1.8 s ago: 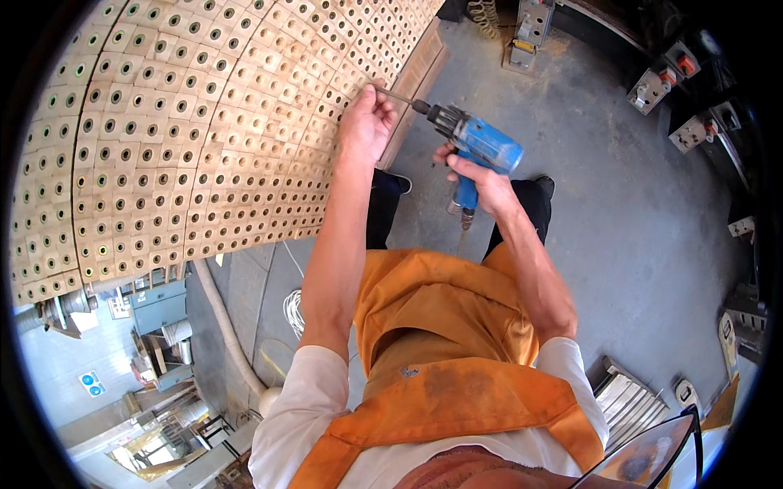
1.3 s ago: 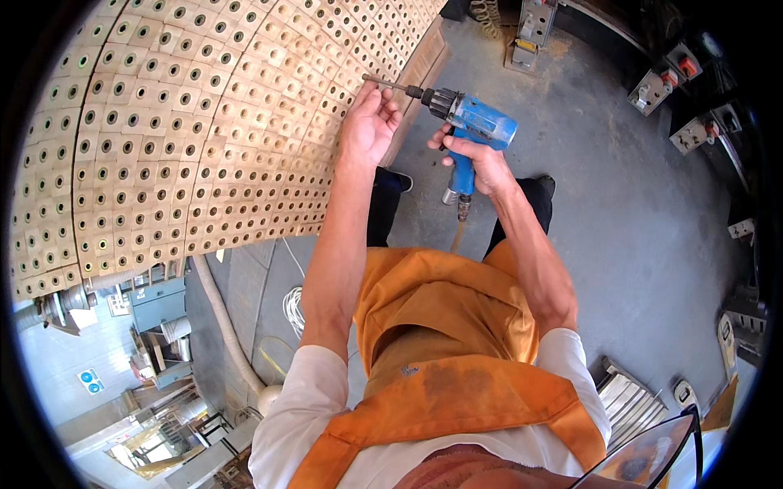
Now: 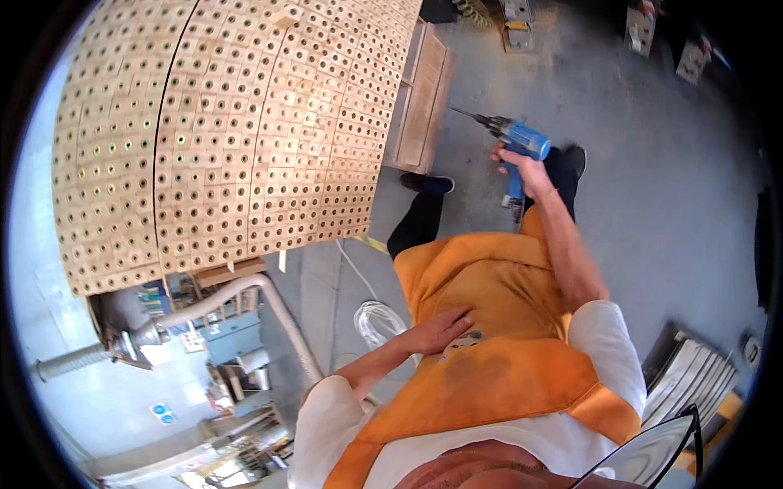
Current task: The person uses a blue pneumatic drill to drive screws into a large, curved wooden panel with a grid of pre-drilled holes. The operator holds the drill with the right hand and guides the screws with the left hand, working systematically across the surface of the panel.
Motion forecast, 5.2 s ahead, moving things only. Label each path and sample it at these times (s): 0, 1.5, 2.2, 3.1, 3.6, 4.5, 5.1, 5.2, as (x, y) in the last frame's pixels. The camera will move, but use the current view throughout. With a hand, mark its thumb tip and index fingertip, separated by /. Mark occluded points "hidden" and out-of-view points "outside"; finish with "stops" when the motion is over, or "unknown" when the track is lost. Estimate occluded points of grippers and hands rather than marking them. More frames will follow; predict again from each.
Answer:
blue pneumatic drill: (516, 142) (536, 145) (527, 150) (512, 169) (505, 167) (461, 120) stops
handful of brass screws: hidden hidden (454, 319) (402, 162) (407, 158) (391, 147) (408, 176) (408, 177)
left hand: (466, 321)/(467, 312) (505, 277)/(506, 268) (455, 295)/(467, 306) (391, 135)/(403, 131) (397, 128)/(413, 134) (384, 127)/(391, 117) (400, 153)/(409, 146) (400, 152)/(409, 146)
right hand: (499, 146)/(498, 140) (520, 149)/(520, 146) (514, 159)/(514, 157) (492, 189)/(488, 171) (487, 190)/(482, 172) (444, 141)/(441, 133) stops

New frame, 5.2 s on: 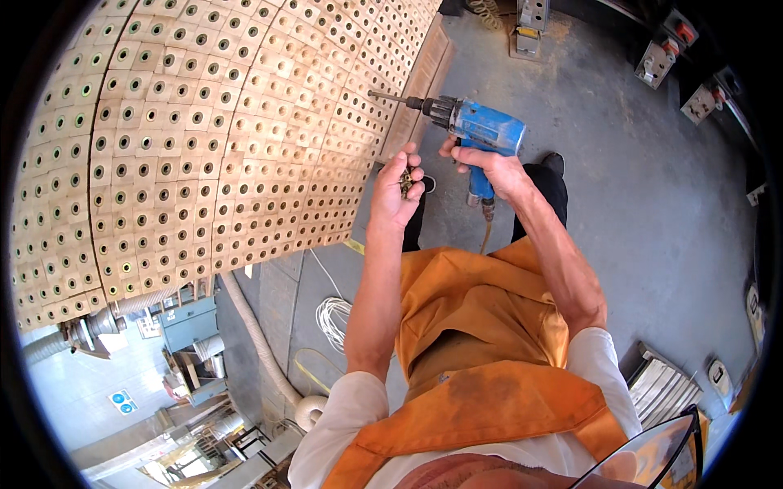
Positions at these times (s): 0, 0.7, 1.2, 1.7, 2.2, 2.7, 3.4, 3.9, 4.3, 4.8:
blue pneumatic drill: (480, 128) (517, 146) (483, 126) (479, 121) (484, 121) (517, 140) (488, 111) (483, 108) (515, 132) (523, 160)
handful of brass screws: (406, 182) (390, 144) (383, 129) (416, 184) (399, 163) (391, 131) (397, 120) (421, 180) (405, 172) (397, 156)
left hand: (401, 153)/(411, 147) (383, 111)/(396, 112) (375, 102)/(384, 96) (410, 153)/(427, 155) (394, 136)/(404, 131) (386, 102)/(397, 106) (392, 95)/(403, 90) (423, 154)/(437, 153) (403, 143)/(415, 141) (396, 131)/(407, 124)
right hand: (457, 151)/(452, 138) (495, 172)/(486, 157) (458, 148)/(454, 138) (456, 145)/(451, 131) (461, 144)/(454, 131) (495, 163)/(485, 149) (463, 131)/(458, 120) (460, 130)/(454, 117) (489, 149)/(483, 134) (499, 183)/(492, 165)

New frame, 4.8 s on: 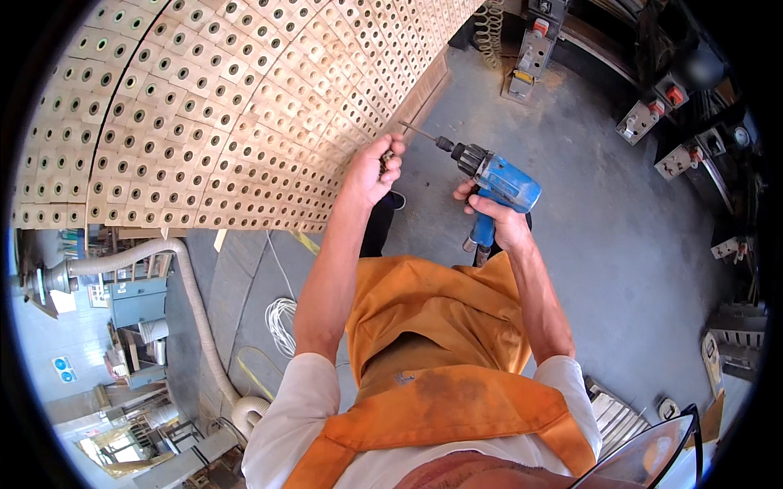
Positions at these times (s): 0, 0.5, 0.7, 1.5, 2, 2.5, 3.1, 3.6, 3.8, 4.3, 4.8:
blue pneumatic drill: (498, 182) (498, 193) (496, 198) (473, 159) (466, 139) (463, 135) (498, 157) (472, 124) (471, 122) (486, 140) (490, 141)
handful of brass screws: (384, 161) (381, 159) (380, 156) (376, 127) (384, 163) (373, 169) (385, 131) (389, 131) (391, 163) (365, 139) (383, 107)
left hand: (388, 138)/(399, 134) (379, 131)/(389, 135) (377, 124)/(390, 126) (368, 97)/(382, 93) (382, 134)/(395, 134) (368, 141)/(381, 140) (386, 98)/(396, 103) (388, 109)/(398, 110) (393, 135)/(404, 138) (362, 109)/(373, 110) (376, 75)/(391, 79)
right hand: (474, 199)/(470, 183) (470, 211)/(469, 191) (467, 217)/(464, 200) (446, 171)/(444, 160) (438, 154)/(437, 143) (437, 151)/(435, 139) (473, 174)/(469, 161) (444, 139)/(442, 128) (444, 138)/(443, 127) (461, 158)/(455, 143) (462, 155)/(460, 140)

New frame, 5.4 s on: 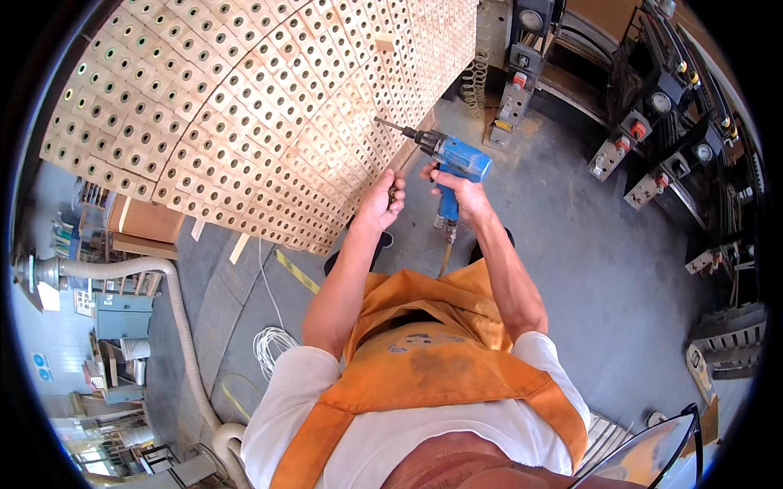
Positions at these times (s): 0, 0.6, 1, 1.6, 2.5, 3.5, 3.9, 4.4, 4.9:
blue pneumatic drill: (456, 159) (482, 195) (471, 198) (449, 169) (465, 196) (445, 177) (443, 176) (446, 173) (465, 195)
handful of brass screws: (391, 196) (374, 178) (379, 169) (390, 203) (366, 184) (375, 225) (379, 226) (377, 190) (364, 184)
left hand: (389, 169)/(400, 176) (376, 149)/(384, 153) (378, 141)/(387, 146) (390, 180)/(397, 183) (361, 155)/(371, 157) (378, 205)/(385, 201) (380, 201)/(391, 199) (373, 168)/(383, 167) (358, 156)/(369, 158)
right hand: (435, 172)/(434, 162) (462, 212)/(458, 198) (447, 210)/(445, 197) (426, 183)/(426, 173) (444, 214)/(440, 202) (422, 192)/(421, 182) (422, 190)/(420, 181) (424, 190)/(423, 179) (443, 211)/(439, 198)

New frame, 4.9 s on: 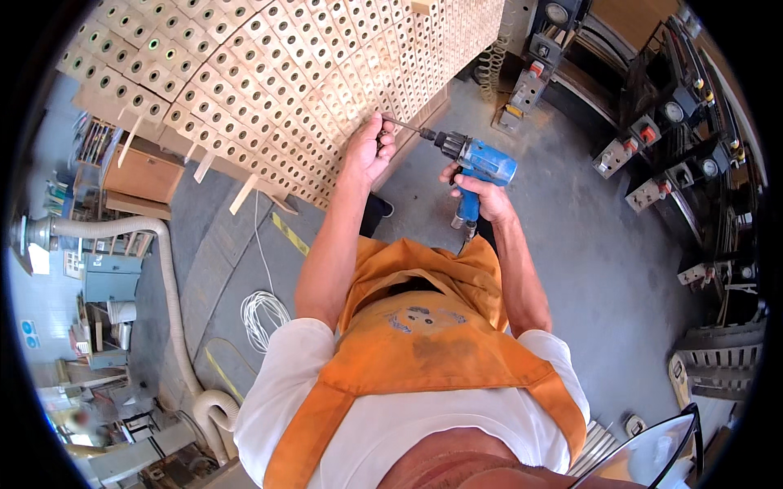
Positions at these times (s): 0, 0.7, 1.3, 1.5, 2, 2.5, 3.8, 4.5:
blue pneumatic drill: (481, 164) (462, 163) (454, 152) (459, 156) (483, 177) (457, 144) (486, 165) (464, 145)
handful of brass screws: (378, 143) (382, 133) (386, 186) (379, 167) (380, 149) (383, 140) (374, 142) (377, 121)
left hand: (376, 115)/(387, 117) (377, 106)/(390, 109) (391, 160)/(400, 162) (384, 143)/(392, 140) (386, 119)/(394, 124) (383, 115)/(394, 115) (375, 113)/(387, 113) (375, 93)/(384, 88)
right hand: (458, 177)/(455, 164) (438, 175)/(435, 164) (430, 163)/(429, 153) (435, 168)/(435, 156) (460, 190)/(456, 176) (432, 157)/(430, 148) (464, 181)/(458, 167) (439, 156)/(437, 144)

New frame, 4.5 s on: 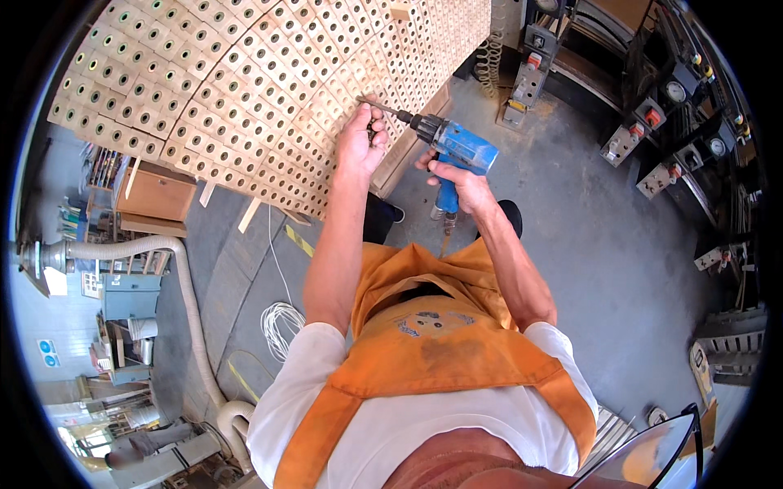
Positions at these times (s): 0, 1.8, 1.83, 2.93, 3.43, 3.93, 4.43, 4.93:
blue pneumatic drill: (459, 148) (458, 139) (457, 139) (491, 157) (458, 129) (451, 126) (451, 125) (489, 157)
handful of brass screws: (371, 132) (367, 130) (367, 132) (366, 142) (363, 122) (402, 201) (390, 193) (354, 141)
left hand: (366, 104)/(374, 98) (358, 101)/(375, 99) (361, 106)/(377, 106) (364, 105)/(378, 117) (355, 95)/(371, 94) (406, 178)/(416, 180) (395, 164)/(403, 175) (353, 110)/(368, 111)
right hand: (434, 162)/(431, 149) (430, 153)/(429, 140) (430, 154)/(428, 140) (465, 177)/(459, 161) (432, 146)/(429, 132) (425, 146)/(424, 138) (428, 144)/(424, 133) (464, 177)/(458, 159)

